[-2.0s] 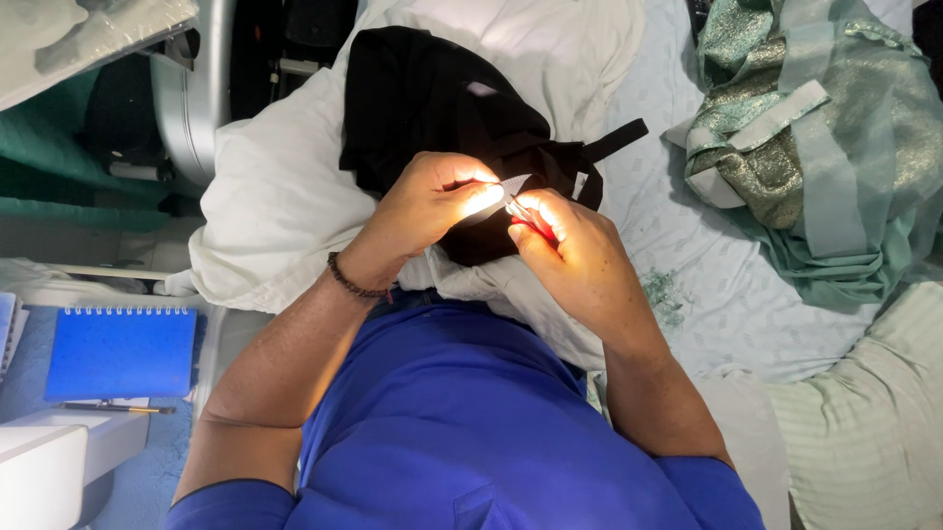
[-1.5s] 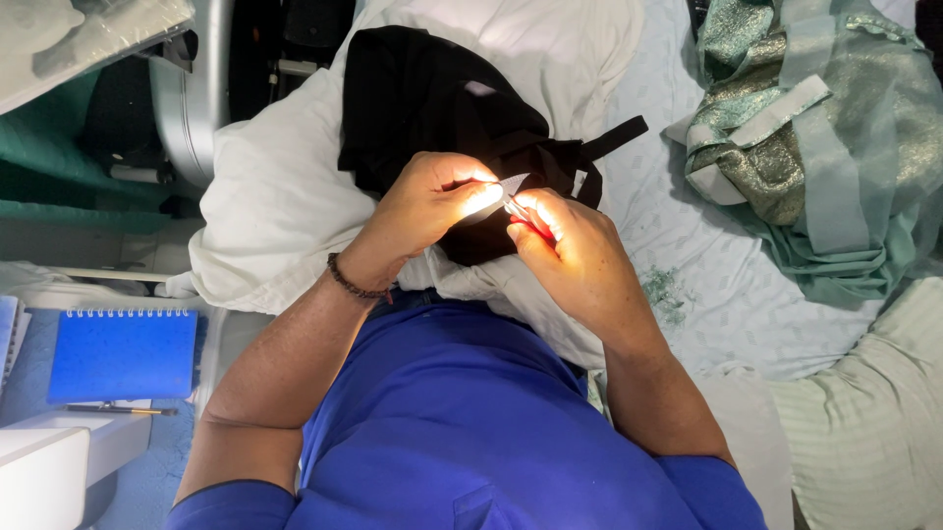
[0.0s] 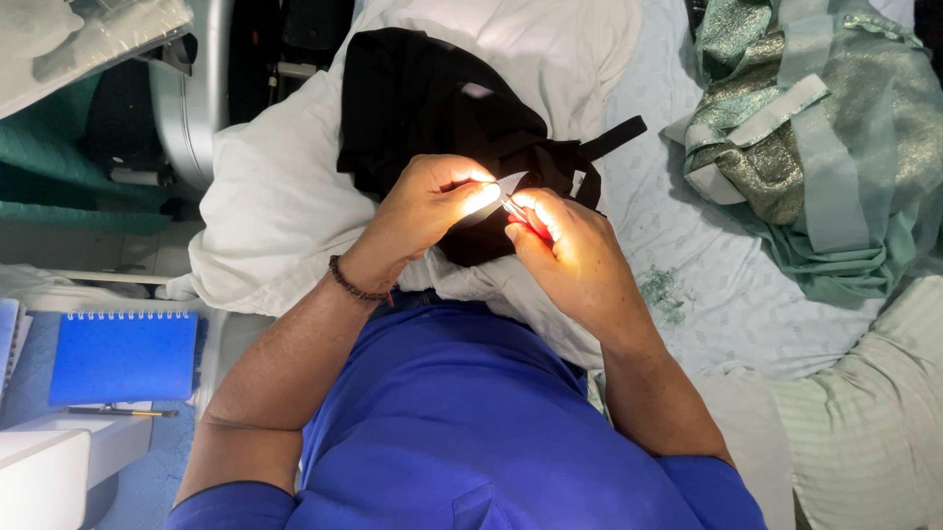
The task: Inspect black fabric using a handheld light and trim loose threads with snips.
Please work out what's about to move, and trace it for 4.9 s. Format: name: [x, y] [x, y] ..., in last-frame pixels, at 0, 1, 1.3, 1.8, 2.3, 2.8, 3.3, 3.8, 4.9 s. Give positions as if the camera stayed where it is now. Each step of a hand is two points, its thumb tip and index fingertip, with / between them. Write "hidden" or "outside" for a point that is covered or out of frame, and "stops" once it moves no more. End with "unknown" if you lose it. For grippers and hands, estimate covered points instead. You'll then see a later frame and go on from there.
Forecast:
red thread snips: [530, 219] [527, 221] [527, 221] [527, 221] [527, 221] [525, 225] [518, 228] [526, 248] [533, 219]

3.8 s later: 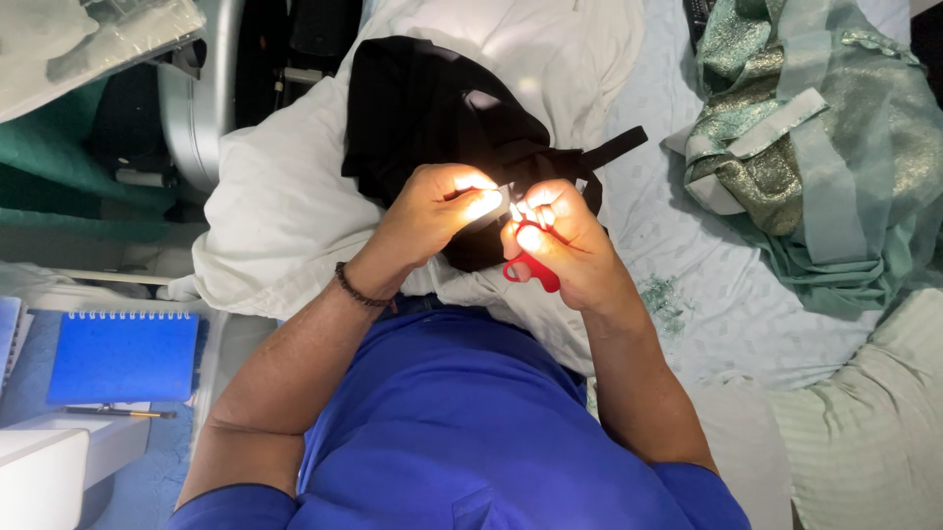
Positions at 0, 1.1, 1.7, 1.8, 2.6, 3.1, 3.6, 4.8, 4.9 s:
red thread snips: [530, 250] [538, 221] [535, 222] [536, 222] [527, 227] stops

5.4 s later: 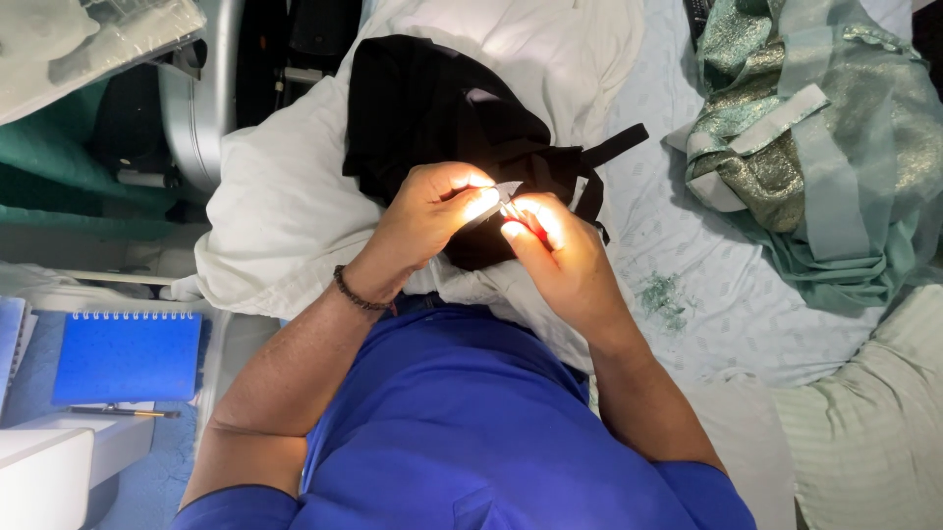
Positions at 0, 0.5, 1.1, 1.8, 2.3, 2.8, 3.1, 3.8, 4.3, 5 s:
red thread snips: [529, 224] [529, 226] [559, 202] [553, 182] [545, 221] [536, 226] stops
right hand: [510, 227]/[516, 216] [511, 226]/[517, 211] [521, 208]/[541, 174] [533, 201]/[539, 154] [519, 228]/[523, 203] [515, 234]/[513, 218] [516, 232]/[513, 218] [515, 234]/[513, 219] [519, 224]/[522, 214] [512, 225]/[516, 218]

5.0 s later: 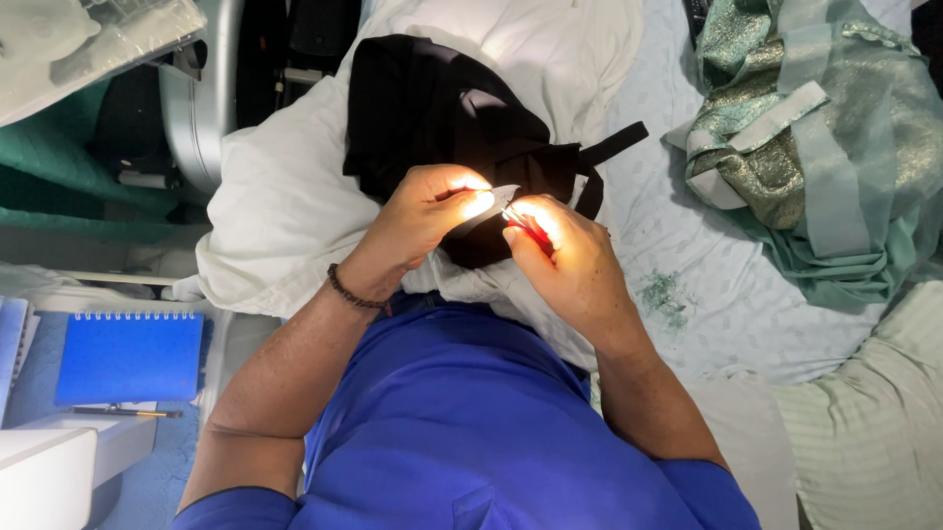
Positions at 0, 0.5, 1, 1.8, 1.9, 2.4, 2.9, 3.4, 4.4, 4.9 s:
red thread snips: [532, 231] [536, 220] [548, 220] [534, 228] [533, 228] [533, 227] [533, 226] [530, 228] [526, 234] [529, 239]

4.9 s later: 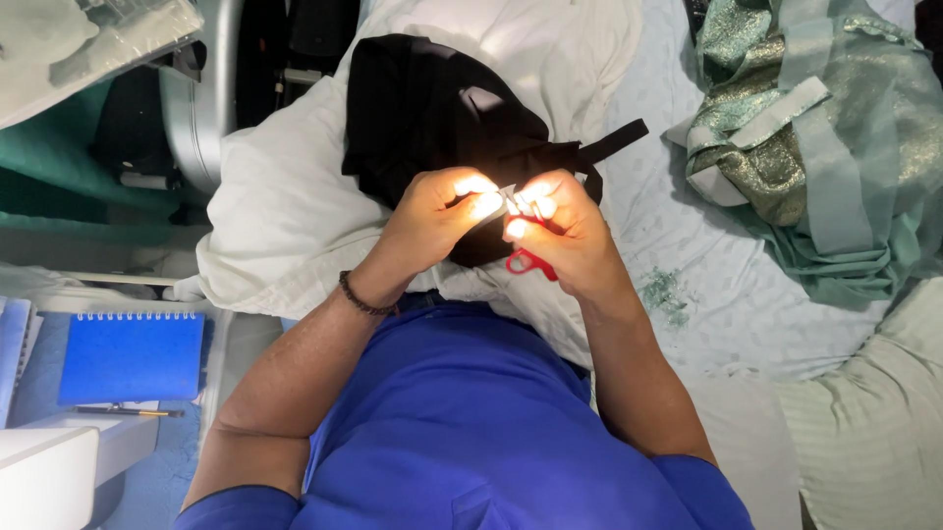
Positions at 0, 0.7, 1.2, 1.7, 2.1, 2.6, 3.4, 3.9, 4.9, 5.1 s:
red thread snips: [529, 237] [537, 241] [546, 249] [536, 195] [543, 199] [551, 188] [536, 225] [537, 225] [530, 224] [529, 240]
left hand: [490, 199]/[492, 211] [482, 196]/[486, 208] [485, 196]/[485, 209] [473, 189]/[474, 198] [468, 190]/[473, 196] [480, 196]/[483, 206] [495, 187]/[500, 199] [499, 190]/[501, 202] [498, 194]/[500, 206] [501, 198]/[500, 206]
right hand: [507, 229]/[521, 207] [516, 228]/[520, 206] [526, 241]/[527, 217] [500, 216]/[523, 151] [516, 204]/[528, 148] [524, 194]/[533, 139] [516, 230]/[520, 212] [519, 228]/[520, 213] [512, 224]/[526, 223] [529, 219]/[512, 214]

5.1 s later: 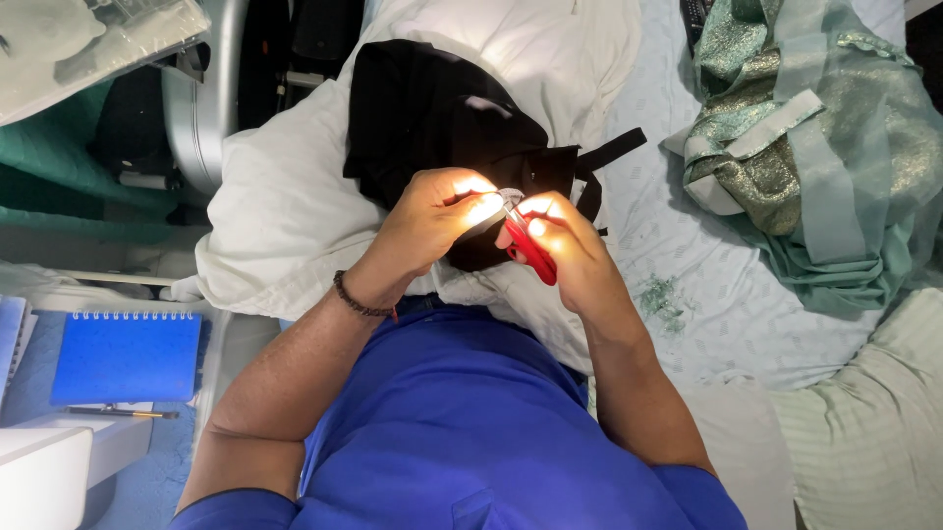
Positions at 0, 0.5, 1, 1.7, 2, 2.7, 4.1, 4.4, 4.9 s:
black garment with straps: [457, 143] [457, 141] [459, 140] [454, 142] [453, 141] [333, 102] [416, 186] [416, 170] [409, 174]
red thread snips: [528, 243] [535, 241] [556, 231] [556, 228] [549, 233] [646, 132] [540, 190] [538, 186] [548, 193]
left hand: [500, 201]/[499, 209] [500, 204]/[499, 212] [501, 188]/[505, 194] [501, 187]/[502, 189] [491, 181]/[497, 184] [329, 134]/[326, 119] [427, 213]/[425, 226] [438, 200]/[443, 196] [428, 214]/[403, 234]
right hand: [528, 222]/[511, 217] [526, 220]/[522, 207] [524, 228]/[539, 227] [523, 220]/[525, 236] [511, 232]/[517, 246] [633, 148]/[636, 154] [497, 208]/[493, 189] [495, 190]/[492, 182] [504, 186]/[505, 182]

